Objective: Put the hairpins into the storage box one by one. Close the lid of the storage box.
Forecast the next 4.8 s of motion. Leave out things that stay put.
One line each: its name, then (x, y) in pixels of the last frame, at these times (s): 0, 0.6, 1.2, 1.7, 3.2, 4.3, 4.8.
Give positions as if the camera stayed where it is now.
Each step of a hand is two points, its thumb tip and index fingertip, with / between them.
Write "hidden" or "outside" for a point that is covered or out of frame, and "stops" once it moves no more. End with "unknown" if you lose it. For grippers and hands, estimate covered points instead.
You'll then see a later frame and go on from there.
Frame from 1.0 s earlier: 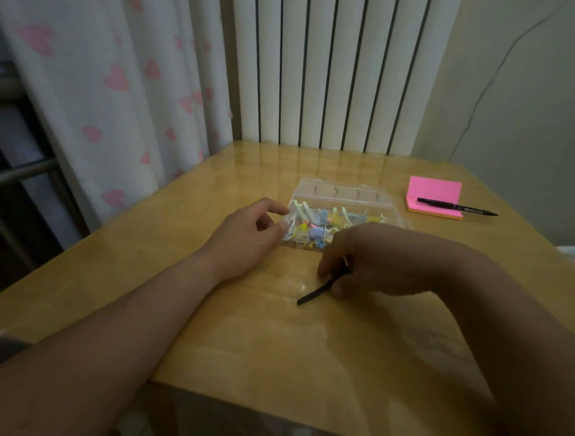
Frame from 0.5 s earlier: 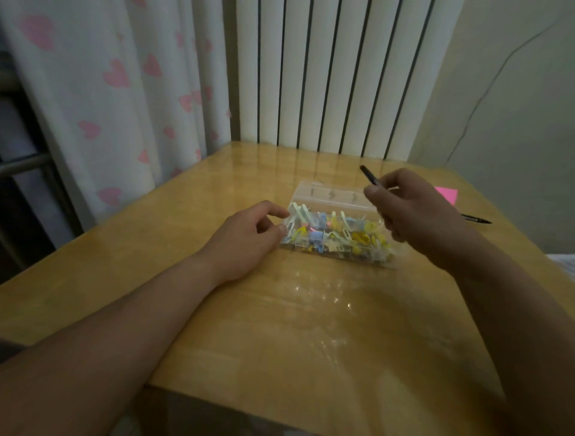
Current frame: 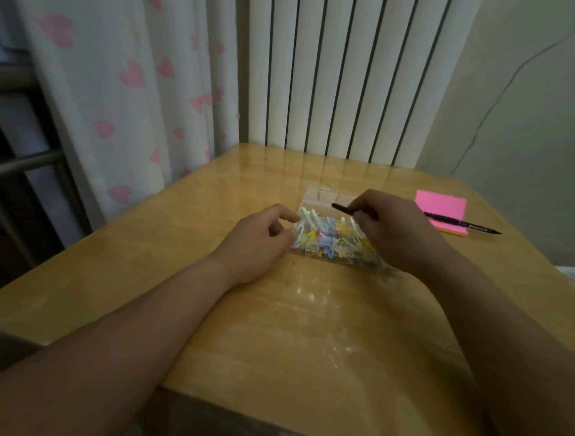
black hairpin: (350, 212) (315, 228) (326, 234) (326, 234) (326, 234) (254, 191) (256, 184)
clear plastic storage box: (340, 229) (340, 229) (340, 229) (340, 229) (355, 234) (261, 180) (264, 171)
left hand: (295, 229)/(300, 219) (295, 229)/(300, 219) (292, 222)/(293, 213) (295, 187)/(294, 192) (309, 197)/(314, 199) (251, 201)/(244, 174) (253, 193)/(247, 163)
right hand: (358, 211)/(350, 208) (320, 224)/(316, 223) (411, 190)/(411, 195) (410, 205)/(407, 206) (405, 216)/(401, 215) (280, 204)/(299, 187) (283, 198)/(301, 179)

